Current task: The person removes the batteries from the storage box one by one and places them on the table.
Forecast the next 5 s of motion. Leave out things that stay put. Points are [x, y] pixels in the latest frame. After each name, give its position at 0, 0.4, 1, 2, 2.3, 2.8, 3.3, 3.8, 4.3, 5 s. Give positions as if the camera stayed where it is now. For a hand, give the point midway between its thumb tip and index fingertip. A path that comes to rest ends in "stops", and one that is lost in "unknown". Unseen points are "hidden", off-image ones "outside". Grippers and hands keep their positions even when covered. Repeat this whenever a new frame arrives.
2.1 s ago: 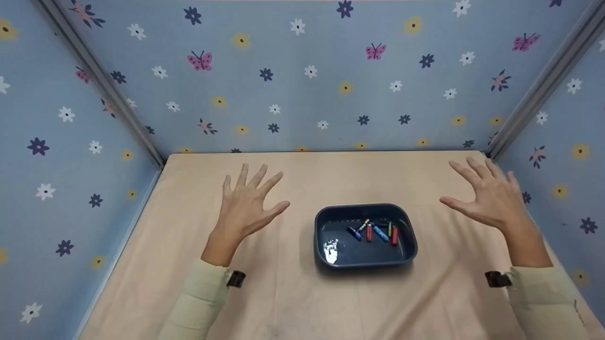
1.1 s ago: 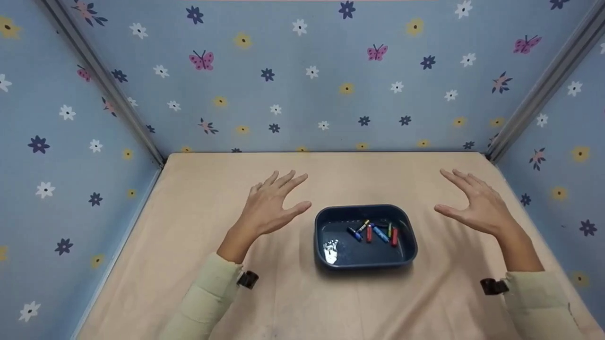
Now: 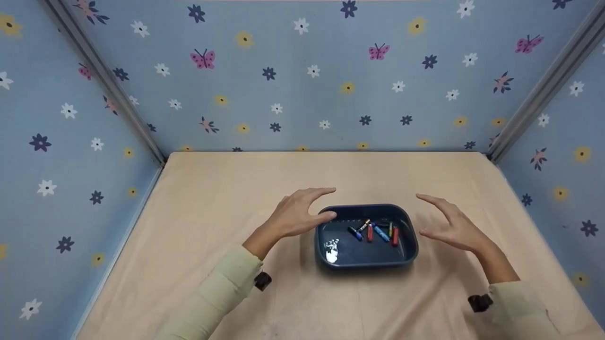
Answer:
left hand: [329, 198] [335, 204] [341, 210] [347, 212] [351, 226] [351, 229] [351, 233] [350, 235] stops
right hand: [411, 209] [407, 217] [403, 224] stops

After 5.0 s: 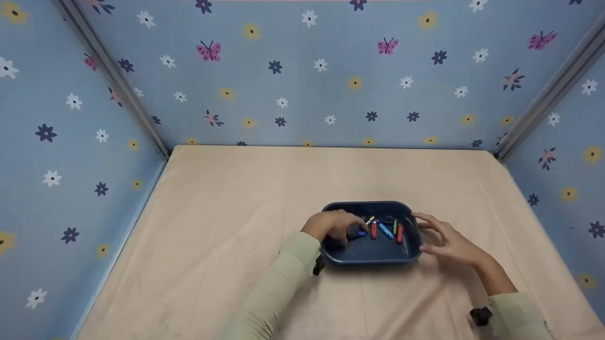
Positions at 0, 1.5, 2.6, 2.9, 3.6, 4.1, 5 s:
black battery with blue end: [357, 235] [356, 234] [359, 220] [352, 214] [323, 206] [293, 206] [289, 214]
left hand: [351, 233] [349, 227] [351, 215] [343, 211] [314, 202] [285, 203] [282, 211]

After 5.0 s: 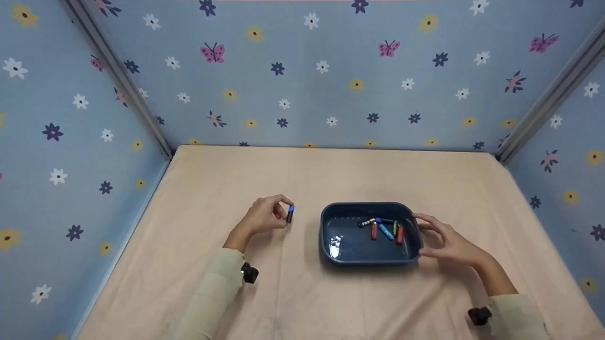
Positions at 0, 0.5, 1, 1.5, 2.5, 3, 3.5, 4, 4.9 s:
black battery with blue end: [290, 213] [283, 220] stops
left hand: [283, 211] [276, 217] [275, 219] [275, 217] [289, 201] [304, 202] [322, 204] [337, 207] [359, 218]

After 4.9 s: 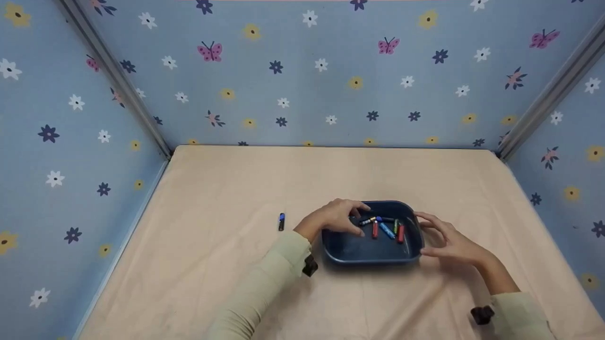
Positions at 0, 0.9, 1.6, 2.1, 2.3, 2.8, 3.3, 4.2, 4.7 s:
left hand: [360, 217] [368, 223] [372, 225] [371, 227] [371, 228] [372, 226] [373, 225] [374, 228] [368, 230]

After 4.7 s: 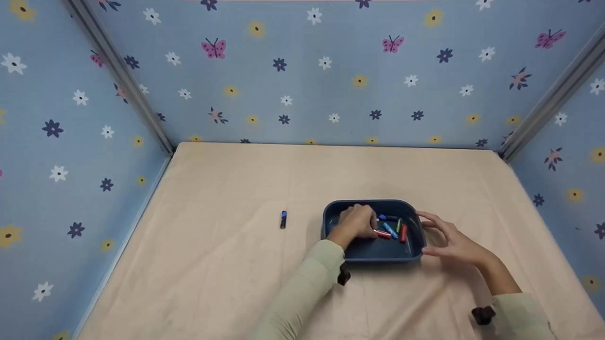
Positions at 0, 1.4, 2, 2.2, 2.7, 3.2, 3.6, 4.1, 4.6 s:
red battery: [382, 234] [377, 232] [376, 228] [373, 227] [363, 217] [343, 210] [323, 207] [293, 204] [278, 206]
left hand: [369, 229] [370, 229] [370, 223] [367, 222] [355, 215] [336, 208] [316, 204] [287, 201] [272, 203]

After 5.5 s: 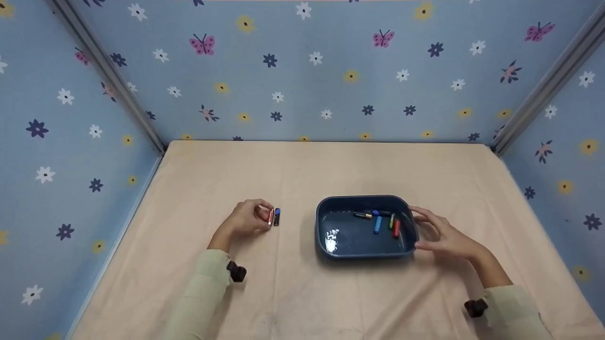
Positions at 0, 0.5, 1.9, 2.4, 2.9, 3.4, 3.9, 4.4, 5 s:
left hand: [265, 214] [266, 213] [277, 195] [295, 194] [315, 199] [333, 203] [345, 206] [358, 210] [357, 215]

